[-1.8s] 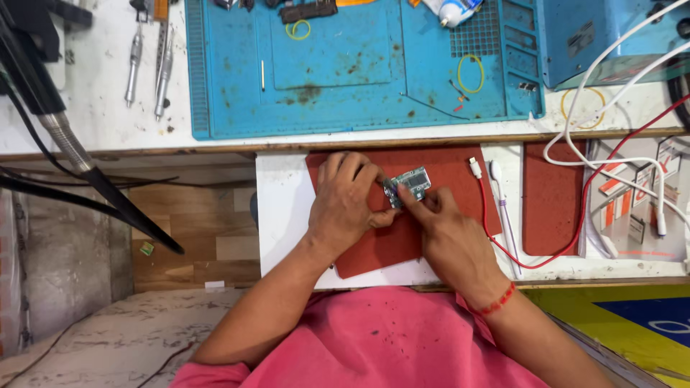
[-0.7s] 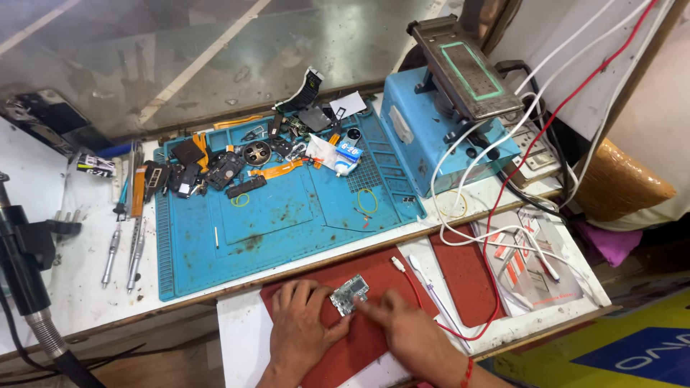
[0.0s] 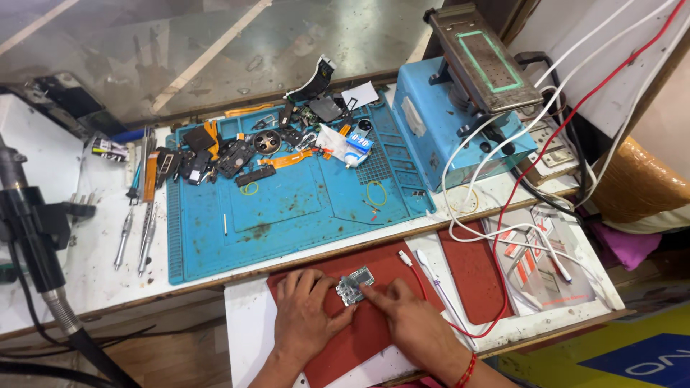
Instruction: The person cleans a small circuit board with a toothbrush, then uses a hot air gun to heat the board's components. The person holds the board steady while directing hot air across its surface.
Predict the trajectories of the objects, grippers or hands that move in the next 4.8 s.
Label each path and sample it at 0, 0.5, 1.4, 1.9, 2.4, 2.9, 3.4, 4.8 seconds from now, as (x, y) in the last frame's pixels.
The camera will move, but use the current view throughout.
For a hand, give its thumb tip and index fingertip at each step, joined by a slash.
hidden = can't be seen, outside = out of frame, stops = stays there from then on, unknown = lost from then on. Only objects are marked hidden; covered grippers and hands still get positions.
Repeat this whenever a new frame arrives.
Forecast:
purple and teal toothbrush: (357, 283) (354, 290) (349, 300) (351, 299) (362, 287) (366, 279) (356, 300) (360, 280)
left hand: (351, 308)/(333, 282) (347, 311)/(328, 286) (349, 310)/(329, 286) (345, 314)/(327, 289) (347, 312)/(330, 289) (351, 314)/(332, 290) (352, 315)/(332, 283) (353, 318)/(335, 296)
right hand: (389, 311)/(364, 286) (390, 313)/(362, 292) (386, 324)/(356, 298) (387, 320)/(354, 298) (395, 310)/(369, 284) (401, 306)/(377, 281) (400, 332)/(361, 299) (399, 319)/(370, 285)

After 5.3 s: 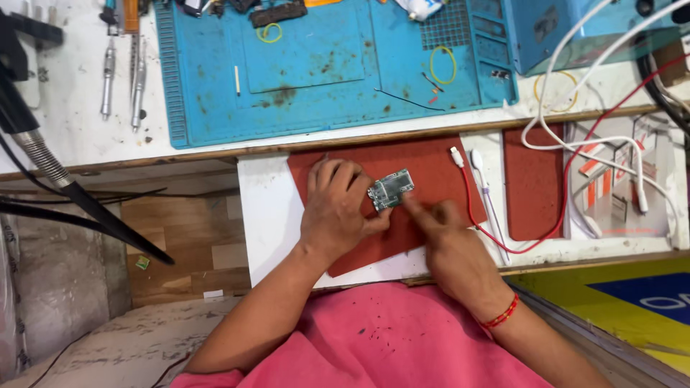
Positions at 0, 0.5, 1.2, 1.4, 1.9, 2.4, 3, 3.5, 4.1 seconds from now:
purple and teal toothbrush: (398, 193) (403, 176) (405, 176) (407, 200) (410, 179) (395, 186) (393, 192) (392, 188) (402, 183)
right hand: (437, 239)/(410, 196) (437, 223)/(409, 187) (435, 221)/(409, 189) (435, 225)/(404, 191) (442, 222)/(413, 188) (434, 230)/(402, 193) (432, 224)/(402, 190) (429, 226)/(397, 193) (436, 233)/(402, 199)

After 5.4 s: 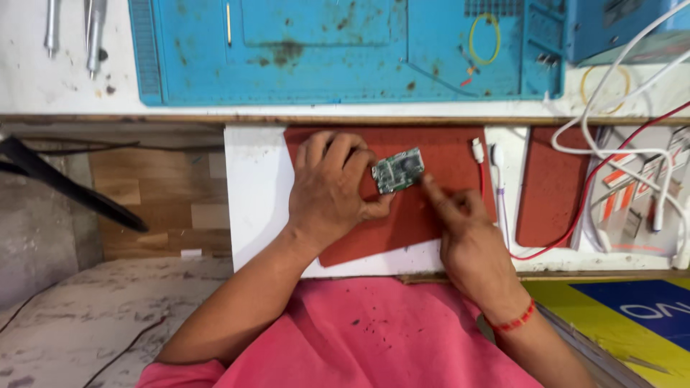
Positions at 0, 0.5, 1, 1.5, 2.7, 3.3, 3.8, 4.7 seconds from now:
small green circuit board: (398, 170) (395, 174) (392, 170) (396, 163) (406, 160) (396, 171) (387, 174) (382, 172)
purple and teal toothbrush: (417, 171) (421, 165) (420, 151) (416, 160) (400, 184) (391, 183) (383, 183) (451, 160)
left hand: (387, 193)/(369, 160) (383, 195)/(366, 163) (384, 192)/(368, 161) (386, 191)/(371, 155) (382, 194)/(371, 156) (385, 198)/(374, 164) (378, 203)/(359, 169) (373, 204)/(350, 165)
right hand: (448, 217)/(425, 173) (446, 217)/(425, 170) (453, 209)/(428, 165) (450, 216)/(425, 172) (440, 223)/(408, 181) (442, 223)/(407, 185) (426, 218)/(399, 181) (465, 192)/(457, 156)

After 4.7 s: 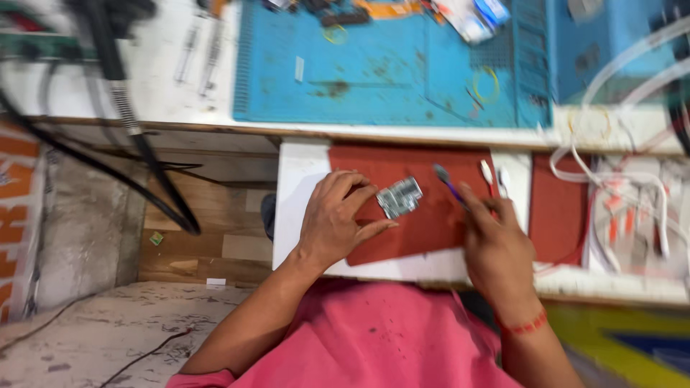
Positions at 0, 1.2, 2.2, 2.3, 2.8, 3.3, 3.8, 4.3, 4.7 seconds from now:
small green circuit board: (399, 197) hidden (388, 206) (387, 205) (386, 198) (387, 203) (387, 194) stops
purple and teal toothbrush: (458, 195) (475, 185) stops
black hot air gun with hose: (105, 38) (363, 212) (291, 219) (293, 221) (305, 236) (296, 227) (295, 211) (291, 211) (290, 225)
left hand: (389, 224)/(373, 189) (326, 225)/(341, 204) (309, 194)/(322, 190) (311, 199)/(327, 193) (322, 210)/(335, 202) (312, 208)/(323, 199) (308, 201)/(319, 195) (306, 202)/(319, 194) (312, 206)/(322, 203)
right hand: (469, 222)/(462, 190) (387, 225)/(388, 187) (419, 212)/(397, 179) (410, 206)/(397, 180) (409, 201)/(397, 178) (409, 205)/(395, 180) (409, 199)/(398, 172) (406, 195)/(394, 172) (410, 199)/(398, 174)

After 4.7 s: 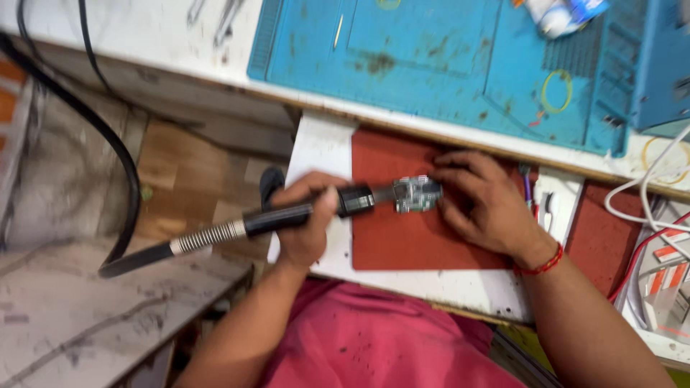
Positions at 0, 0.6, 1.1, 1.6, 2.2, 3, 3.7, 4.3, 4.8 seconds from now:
black hot air gun with hose: (308, 210) (321, 228) (317, 219) (318, 213) (326, 220) (327, 214) (323, 218) (321, 213) (327, 219)
left hand: (334, 193)/(344, 191) (349, 214)/(352, 203) (344, 200)/(346, 192) (343, 195)/(347, 183) (354, 205)/(357, 192) (357, 200)/(360, 190) (353, 206)/(356, 194) (349, 198)/(353, 186) (359, 208)/(359, 194)

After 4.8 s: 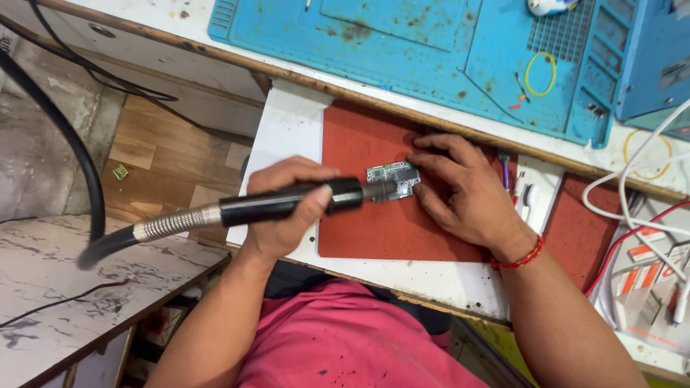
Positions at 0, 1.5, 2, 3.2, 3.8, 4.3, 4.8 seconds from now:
black hot air gun with hose: (291, 204) (278, 211) (286, 207) (296, 210) (284, 201) (294, 211) (285, 207)
left hand: (326, 193)/(328, 178) (309, 204)/(315, 187) (320, 198)/(323, 182) (329, 205)/(332, 182) (318, 188)/(317, 170) (331, 201)/(332, 180) (318, 191)/(315, 173)

